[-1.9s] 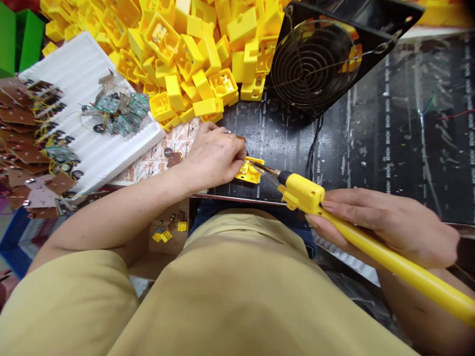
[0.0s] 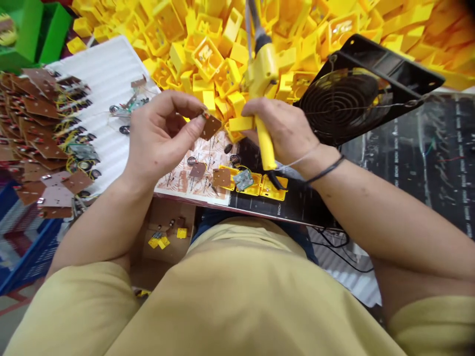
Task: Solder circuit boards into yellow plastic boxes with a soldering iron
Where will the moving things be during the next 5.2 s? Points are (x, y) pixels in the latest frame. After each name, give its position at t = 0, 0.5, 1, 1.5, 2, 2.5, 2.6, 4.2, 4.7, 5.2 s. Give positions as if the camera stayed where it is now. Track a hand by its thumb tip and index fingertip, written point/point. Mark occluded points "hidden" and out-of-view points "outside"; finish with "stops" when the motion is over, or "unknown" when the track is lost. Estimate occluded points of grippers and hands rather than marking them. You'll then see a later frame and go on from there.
yellow soldering iron: (261, 84) (360, 125) (341, 134) (393, 119) (366, 132) (358, 117) (311, 137) (418, 193) (350, 213) hidden
yellow plastic box: (240, 124) (288, 163) (288, 163) (288, 163) (285, 167) (287, 161) (286, 161) (278, 169) stops
wired brown and green circuit boards: (209, 126) (254, 142) (280, 143) (265, 167) (266, 158) (266, 148) (237, 142) hidden hidden hidden
left hand: (209, 122)/(204, 112) (275, 135)/(255, 125) (289, 135)/(264, 130) (273, 168)/(248, 155) (284, 179)/(294, 155) (304, 123)/(282, 134) (280, 118)/(263, 120) (259, 169)/(256, 168) stops
right hand: (245, 131)/(242, 115) (300, 172)/(313, 153) (270, 183)/(311, 154) (304, 164)/(355, 134) (293, 174)/(320, 154) (292, 171)/(307, 144) (284, 175)/(285, 156) (466, 189)/(439, 164) (343, 226)/(347, 222) unknown

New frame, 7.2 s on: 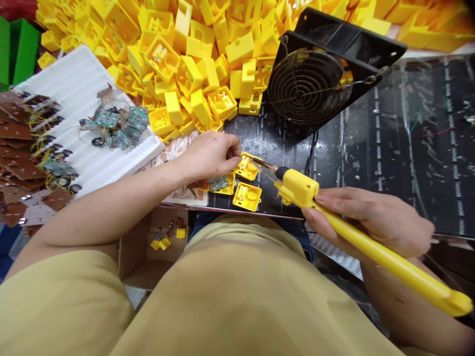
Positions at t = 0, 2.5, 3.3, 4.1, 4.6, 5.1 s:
yellow soldering iron: hidden hidden (265, 133) (254, 161) (269, 161) (270, 154)
yellow plastic box: hidden (246, 122) (235, 174) (246, 178) (250, 178) (254, 178)
yellow plastic box: hidden (189, 128) (189, 128) (206, 132) (228, 172) (228, 172)
left hand: (233, 158)/(234, 158) (214, 167)/(223, 167) (215, 178)/(233, 182) (196, 143)/(199, 143) (160, 100)/(147, 92) (85, 87)/(110, 86)

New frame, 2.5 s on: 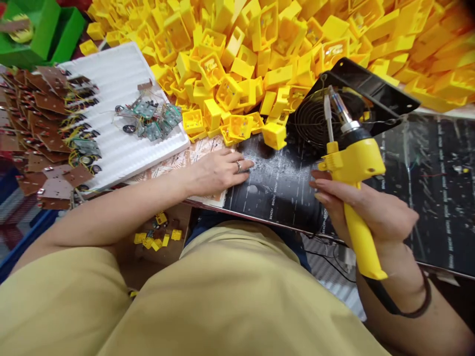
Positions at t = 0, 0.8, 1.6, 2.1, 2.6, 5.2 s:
yellow soldering iron: hidden (291, 147) (279, 170) (294, 172) (297, 166) (334, 196)
yellow plastic box: (275, 134) (254, 180) (262, 186) (260, 187) (267, 187) (267, 187)
yellow plastic box: (236, 129) (236, 129) (231, 137) (242, 179) stops
yellow plastic box: hidden hidden hidden (281, 194) (281, 192) (293, 193)
wired green circuit board: hidden hidden hidden hidden (148, 96) (224, 161)
left hand: (237, 170)/(242, 172) (236, 181)/(251, 187) (222, 146)/(222, 146) (201, 101)/(189, 92) (148, 77)/(161, 81) (234, 166)/(236, 165)

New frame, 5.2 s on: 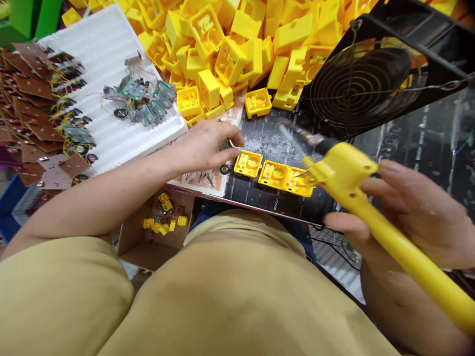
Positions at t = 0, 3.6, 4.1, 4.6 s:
yellow soldering iron: (353, 188) hidden (337, 161) (319, 153)
wired brown and green circuit boards: hidden (120, 75) (158, 96) (200, 119)
left hand: (235, 152)/(238, 152) (120, 52)/(110, 58) unknown

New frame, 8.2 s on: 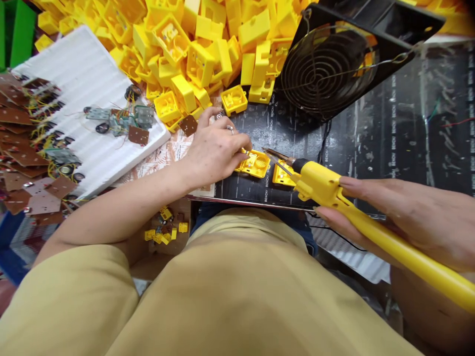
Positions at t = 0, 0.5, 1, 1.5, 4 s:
yellow soldering iron: (334, 196) (333, 197) (330, 195) (360, 167) (336, 210)
yellow plastic box: (284, 175) (284, 175) (284, 175) (284, 175) (260, 168)
left hand: (244, 150)/(243, 155) (244, 154)/(241, 157) (246, 152)/(242, 158) (246, 155)/(244, 158) (243, 163)/(241, 166)
right hand: (323, 211)/(333, 181) (328, 213)/(334, 193) (324, 211)/(335, 206) (317, 198)/(314, 182) (320, 227)/(335, 226)

